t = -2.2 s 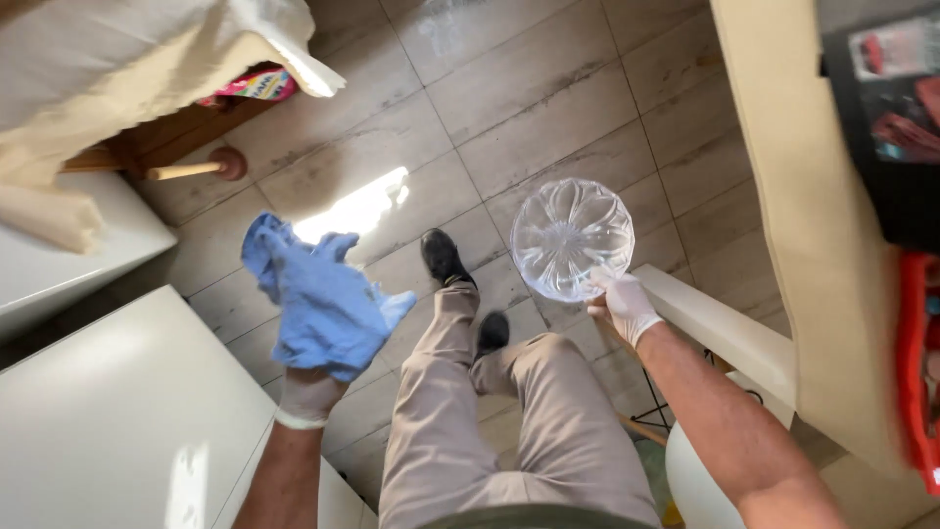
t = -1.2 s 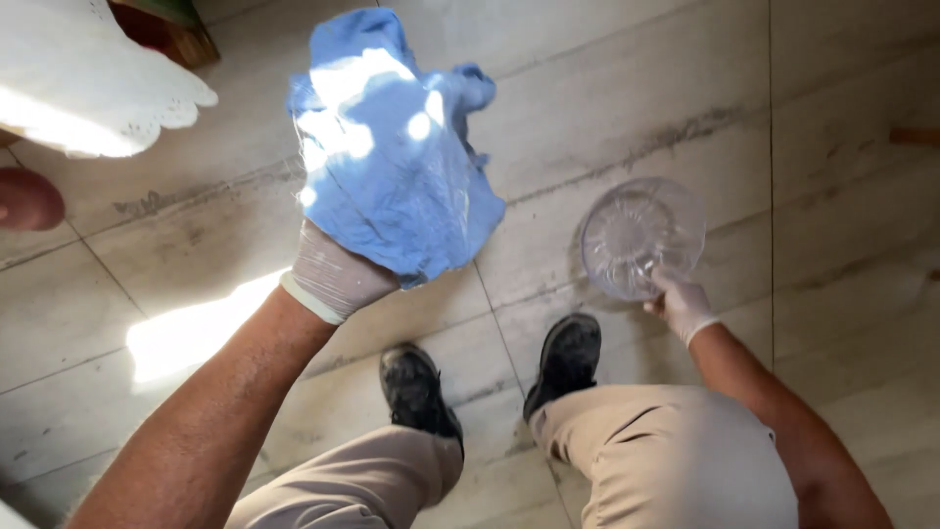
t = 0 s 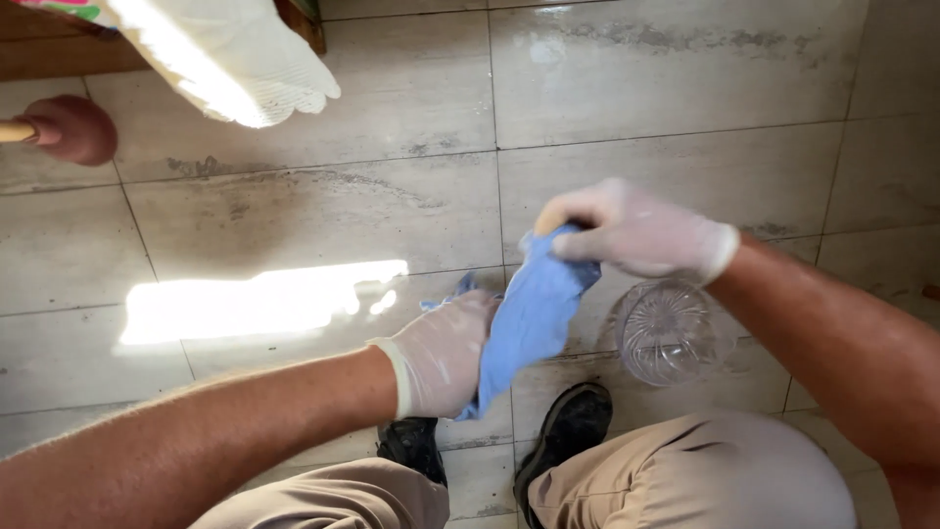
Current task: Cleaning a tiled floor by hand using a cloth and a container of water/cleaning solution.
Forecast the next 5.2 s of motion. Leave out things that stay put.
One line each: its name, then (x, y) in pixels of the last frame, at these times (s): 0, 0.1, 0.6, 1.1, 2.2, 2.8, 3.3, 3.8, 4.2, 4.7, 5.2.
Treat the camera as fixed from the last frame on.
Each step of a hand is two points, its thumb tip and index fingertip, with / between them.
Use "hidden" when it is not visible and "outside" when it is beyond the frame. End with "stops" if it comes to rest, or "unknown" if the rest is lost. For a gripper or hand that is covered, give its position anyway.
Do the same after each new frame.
blue cloth: (532, 312) (553, 280) (575, 70) (513, 32) (394, 178) (606, 145) (417, 193) (395, 213) (414, 254) (130, 372) (109, 338)
left hand: (509, 348)/(520, 358) (480, 353)/(490, 357) (373, 113)/(389, 140) (388, 123)/(421, 84) (222, 468)/(218, 435) (252, 413)/(251, 384) (275, 450)/(271, 421) (361, 260)/(344, 251) (394, 240)/(405, 233) (100, 459)/(43, 471) (127, 440)/(130, 421)
right hand: (557, 251)/(545, 261) (596, 219)/(586, 225) (796, 9)/outside (691, 58)/(687, 49) (342, 274)/(306, 209) (541, 130)/(602, 99) (367, 282)/(352, 198) (424, 170)/(426, 155) (438, 244)/(437, 238) (140, 231)/(116, 273) (142, 206)/(116, 211)

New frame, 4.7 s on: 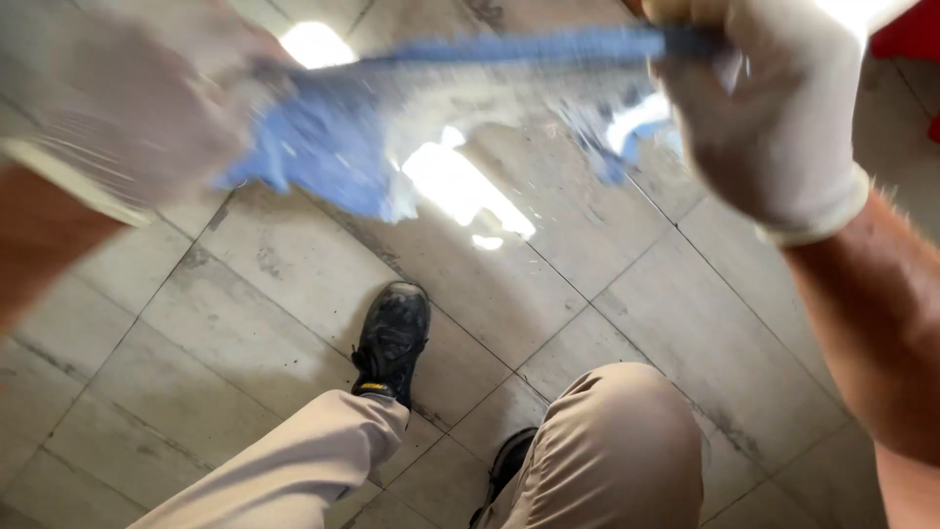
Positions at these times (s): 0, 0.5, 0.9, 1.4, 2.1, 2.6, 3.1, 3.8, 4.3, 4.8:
blue cloth: (426, 103) (328, 39) (407, 104) (407, 117) (464, 168) (473, 196) (468, 209) (517, 258) (521, 255) (541, 238)
left hand: (222, 123)/(179, 80) (217, 128)/(240, 115) (357, 208)/(370, 212) (353, 236)/(373, 234) (430, 304)/(444, 286) (447, 328)/(451, 301) (422, 265)/(371, 191) (494, 350)/(470, 308) (522, 323)/(523, 295) (507, 281)/(496, 231)
right hand: (681, 42)/(656, 52) outside (567, 105)/(545, 92) (554, 117)/(543, 110) (628, 172)/(622, 176) (607, 215)/(605, 199) (510, 162)/(512, 98) (523, 316)/(556, 262) (535, 302)/(534, 273) (576, 245)/(576, 211)

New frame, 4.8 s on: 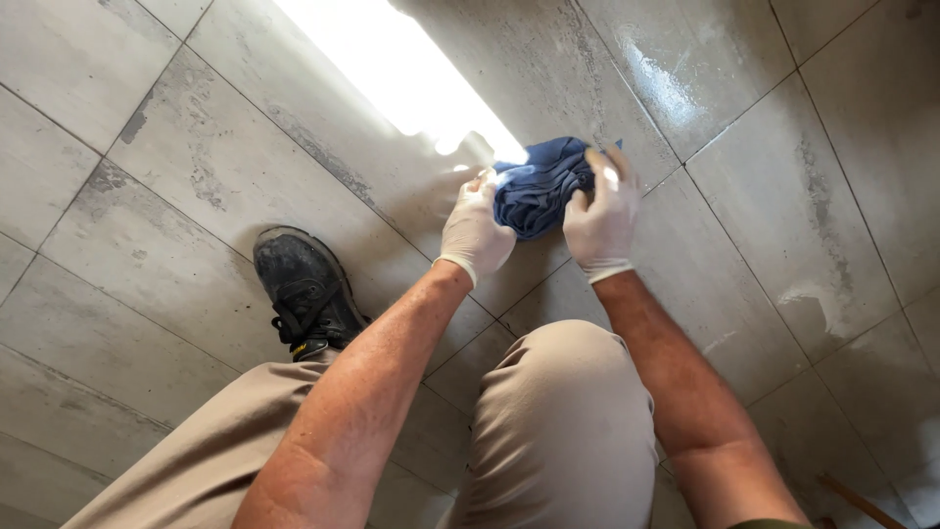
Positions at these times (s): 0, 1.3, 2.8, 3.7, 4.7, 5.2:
blue cloth: (543, 184) (647, 409) hidden (622, 433) (656, 459) (652, 451)
left hand: (503, 232)/(492, 173) (658, 395)/(638, 394) (604, 448)/(609, 426) (630, 433)/(626, 422) (635, 442)/(649, 434) (627, 428)/(645, 424)
right hand: (581, 193)/(586, 154) (659, 422)/(676, 383) (620, 448)/(642, 442) (602, 435)/(598, 439) (651, 472)/(662, 483) (654, 465)/(662, 468)

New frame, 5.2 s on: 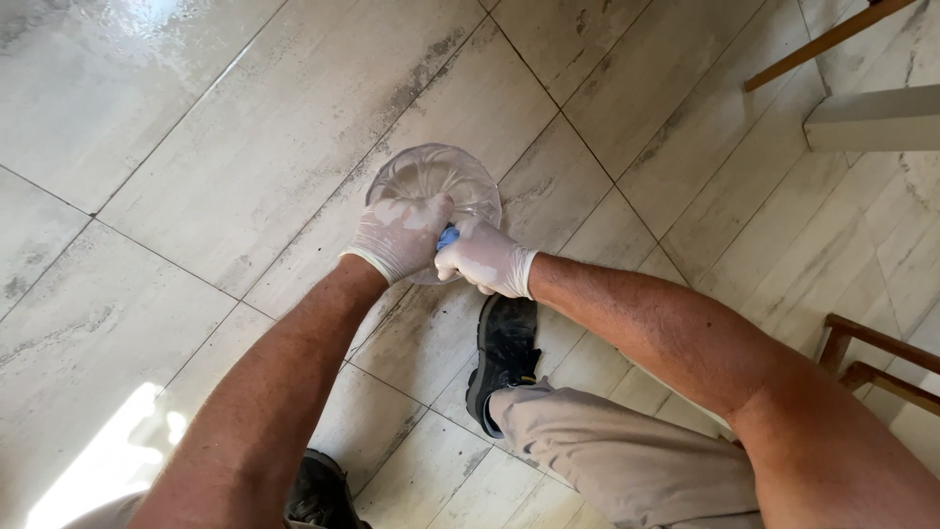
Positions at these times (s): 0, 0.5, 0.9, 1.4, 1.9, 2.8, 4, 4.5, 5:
blue cloth: (448, 237) (469, 221) (478, 167) (348, 170) outside hidden hidden hidden hidden
left hand: (435, 248)/(438, 214) (461, 261)/(454, 217) (466, 167)/(455, 150) (322, 163)/(324, 192) outside outside unknown
right hand: (434, 274)/(443, 257) (469, 223)/(465, 198) (486, 177)/(505, 151) (368, 132)/(392, 124) outside unknown

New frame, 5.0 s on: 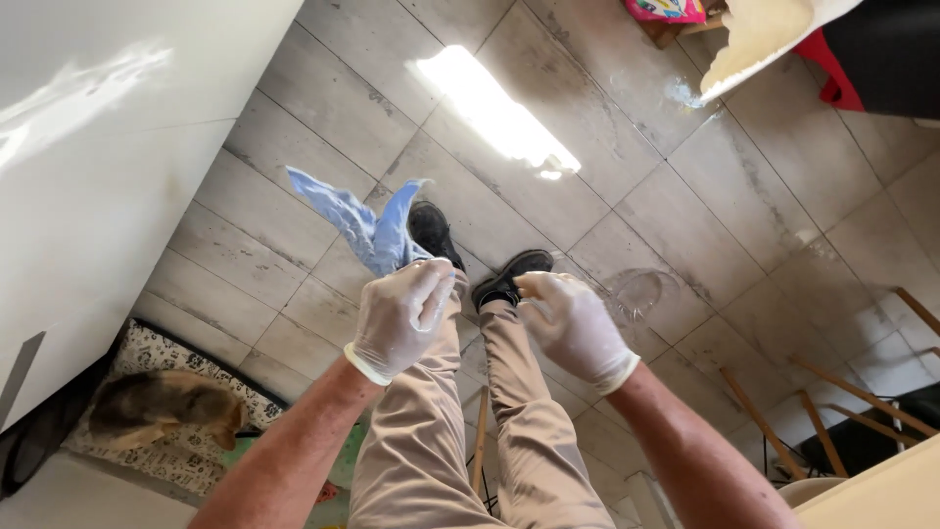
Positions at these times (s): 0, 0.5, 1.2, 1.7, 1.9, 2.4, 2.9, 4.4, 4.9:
blue cloth: (367, 228) (419, 265) (404, 248) (410, 192) (382, 106) (386, 36) (375, 38) (320, 61) (334, 102)
left hand: (451, 279)/(454, 278) (403, 298)/(424, 301) (365, 316)/(376, 302) (334, 224)/(329, 221) (309, 161)/(301, 162) (381, 135)/(376, 134) (383, 112)/(376, 116) (397, 191)/(389, 194) (405, 189)/(400, 192)
right hand: (519, 310)/(517, 285) (465, 278)/(420, 265) (517, 281)/(524, 277) (502, 164)/(507, 158) (472, 59)/(472, 57) (471, 29)/(461, 23) outside (304, 136)/(274, 105) (355, 157)/(325, 141)

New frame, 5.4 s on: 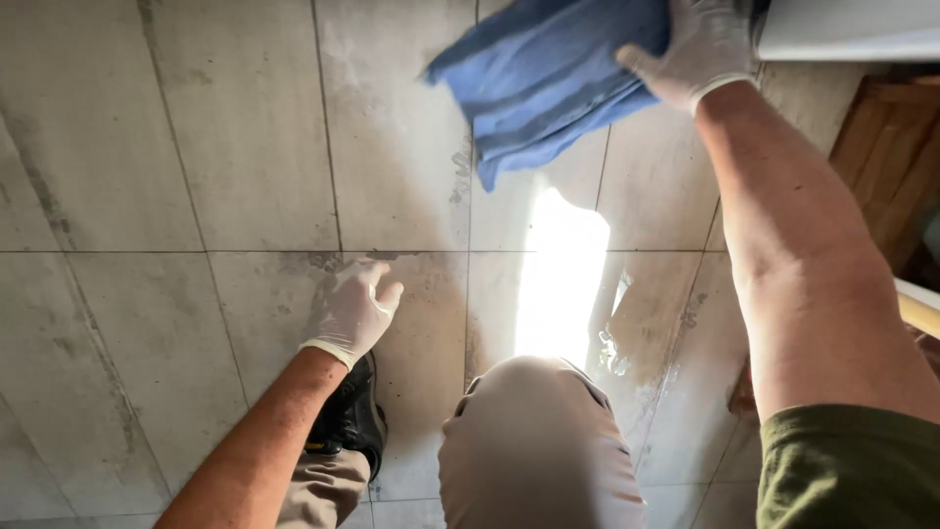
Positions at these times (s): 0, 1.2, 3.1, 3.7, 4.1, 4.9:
blue cloth: (558, 76) (647, 172) (694, 326) (682, 400) (701, 401) (677, 267)
plunger with wooden handle: (919, 309) (919, 309) hidden hidden (773, 247) (773, 249)
left hand: (395, 284)/(386, 268) (570, 269)/(563, 237) unknown
right hand: (615, 49)/outside (619, 221)/(661, 179) (674, 353)/(737, 342) (669, 420)/(729, 426) (715, 408)/(754, 420) (616, 235)/(685, 224)

